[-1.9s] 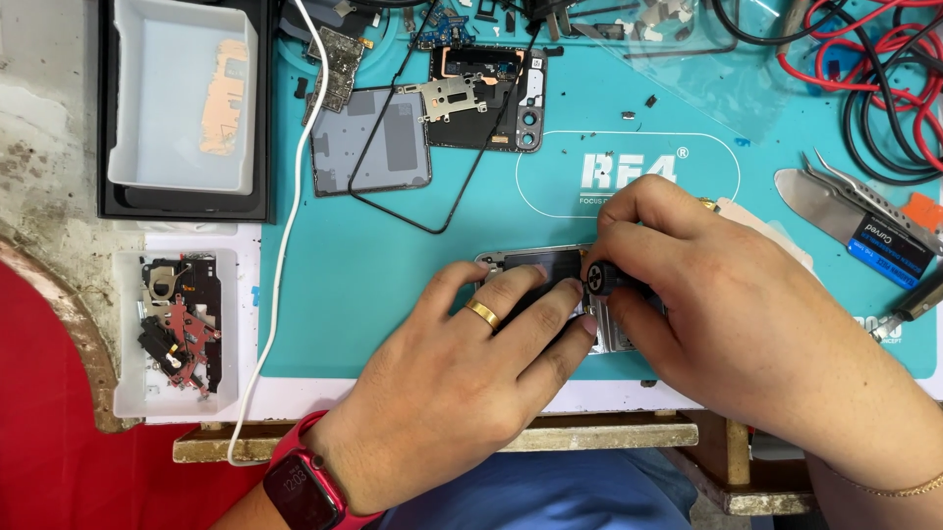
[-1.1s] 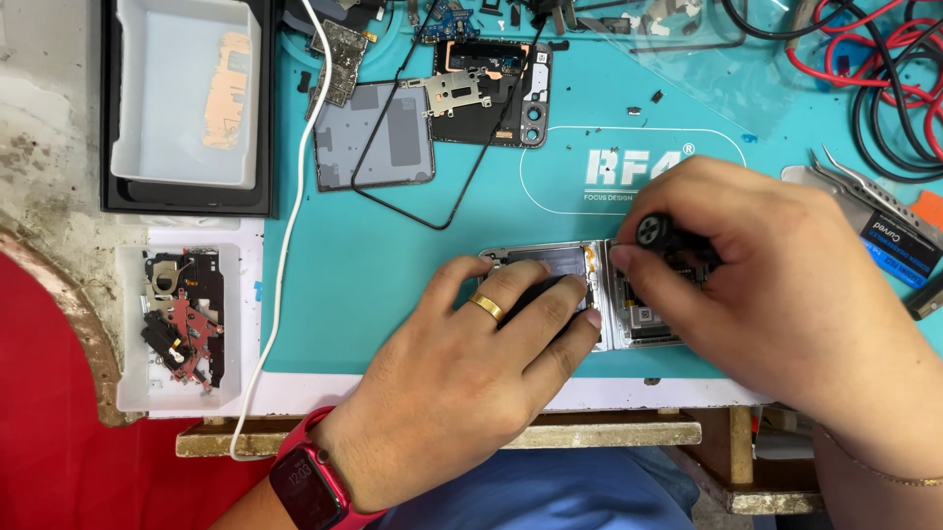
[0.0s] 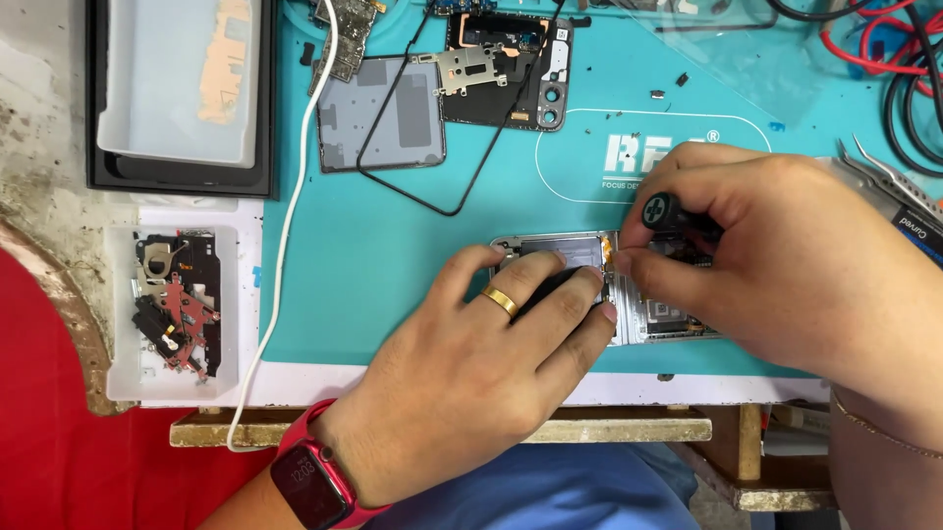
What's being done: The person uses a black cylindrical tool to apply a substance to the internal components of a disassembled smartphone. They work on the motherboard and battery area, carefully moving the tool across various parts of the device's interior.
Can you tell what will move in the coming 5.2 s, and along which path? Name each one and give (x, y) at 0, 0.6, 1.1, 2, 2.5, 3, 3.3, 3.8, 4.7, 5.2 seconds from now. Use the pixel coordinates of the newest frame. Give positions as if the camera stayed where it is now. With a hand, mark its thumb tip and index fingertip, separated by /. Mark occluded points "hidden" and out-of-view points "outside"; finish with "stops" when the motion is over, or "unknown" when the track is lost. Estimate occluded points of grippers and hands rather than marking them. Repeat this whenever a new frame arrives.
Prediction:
black precision screwdriver: (679, 221) (672, 224) outside (782, 280) (719, 299) (784, 291) (749, 286) (735, 285) (695, 268) (690, 272)
left hand: (578, 327)/(600, 310) (574, 324)/(598, 310) (558, 341)/(602, 315) (564, 319)/(556, 305) (538, 318)/(550, 318) (567, 326)/(583, 301) (569, 335)/(609, 301) (562, 337)/(600, 309) (565, 338)/(599, 314) (570, 345)/(601, 315)
right hand: (629, 259)/(635, 263) (635, 264)/(628, 260) outside (810, 291)/(853, 245) (739, 316)/(783, 268) (784, 303)/(851, 219) (754, 302)/(827, 244) (730, 301)/(787, 234) (696, 301)/(730, 190) (656, 284)/(693, 238)

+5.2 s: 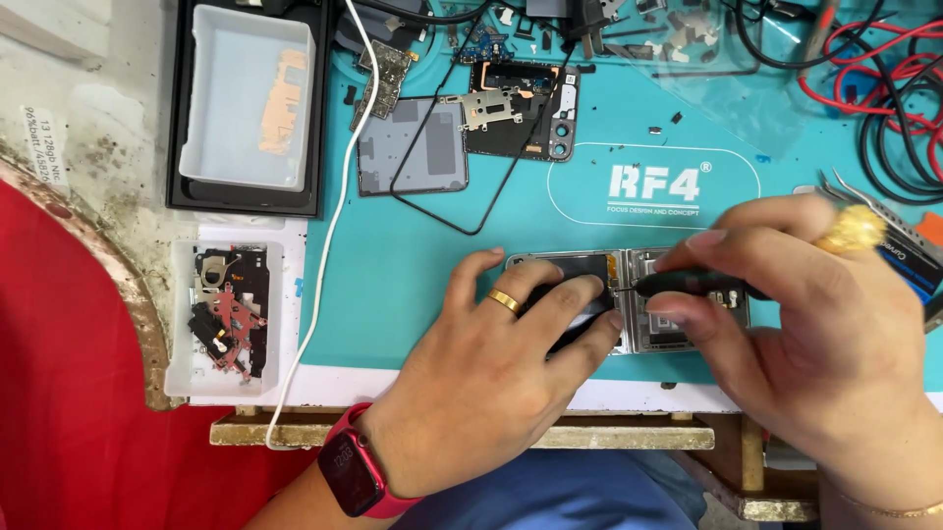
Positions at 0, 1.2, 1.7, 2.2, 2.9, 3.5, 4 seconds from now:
black precision screwdriver: (690, 283) (716, 308) (717, 312) (712, 314) (752, 319) (728, 319) (697, 315)
left hand: (584, 348)/(611, 320) (575, 319)/(551, 314) (544, 312)/(556, 318) (560, 314)/(559, 319) (601, 348)/(613, 338) (603, 354)/(608, 335) (504, 333)/(533, 302)
right hand: (660, 294)/(692, 253) (759, 316)/(786, 279) (762, 324)/(790, 294) (749, 326)/(784, 291) (777, 339)/(828, 267) (755, 338)/(794, 279) (753, 332)/(709, 264)

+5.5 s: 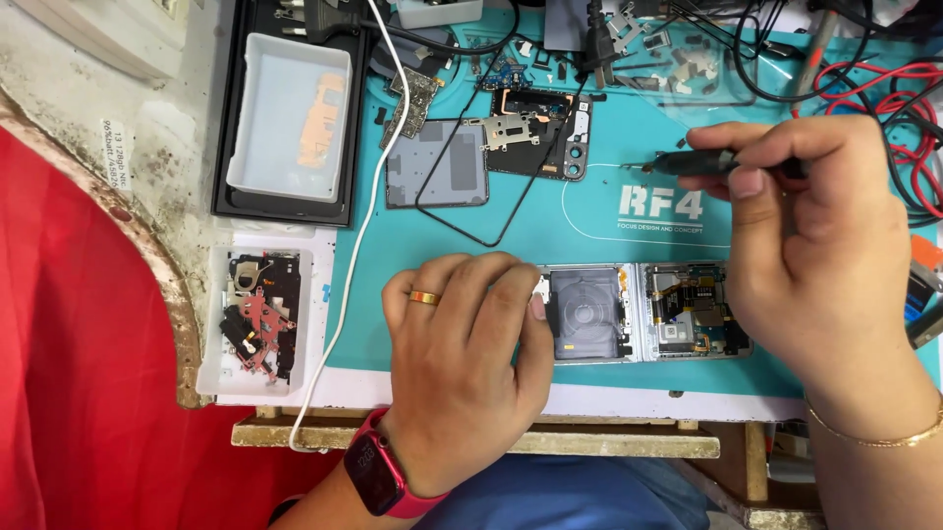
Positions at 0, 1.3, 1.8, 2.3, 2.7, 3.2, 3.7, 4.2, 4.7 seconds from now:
black precision screwdriver: (718, 163) (684, 287) (657, 331) (611, 346) (571, 343) (693, 272) (797, 212) (883, 162) (409, 103)
left hand: (525, 302)/(534, 283) (531, 300)/(551, 302) (519, 322)/(528, 277) (524, 327)/(525, 287) (523, 325)/(526, 287) (528, 331)/(526, 292) (531, 328)/(527, 292) (540, 331)/(533, 291) (544, 337)/(528, 293)
right hand: (754, 162)/(765, 161) (727, 290)/(750, 273) (689, 341)/(688, 288) (653, 352)/(605, 313) (596, 358)/(577, 319) (565, 362)/(585, 337) (583, 373)/(575, 359) outside/(895, 138) (443, 83)/(431, 59)

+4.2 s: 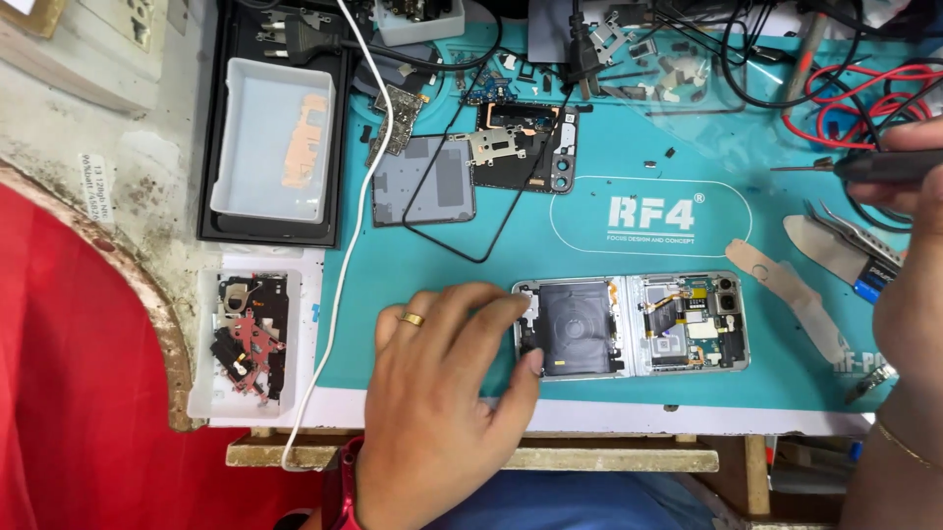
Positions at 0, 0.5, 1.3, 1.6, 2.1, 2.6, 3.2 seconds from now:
black precision screwdriver: (877, 168) (378, 132) (251, 126) (481, 99) (781, 197) (804, 190) (755, 212)
left hand: (528, 349)/(521, 308) (531, 357)/(514, 312) (524, 353)/(509, 311) (492, 341)/(500, 310) (612, 224)/(663, 216) (571, 211)/(633, 183) (550, 200)/(608, 171)
right hand: outside/(889, 142) (412, 111)/(397, 90) (267, 107)/(226, 88) (505, 62)/outside (811, 194)/(834, 153) (837, 185)/(865, 148) (784, 217)/(801, 199)

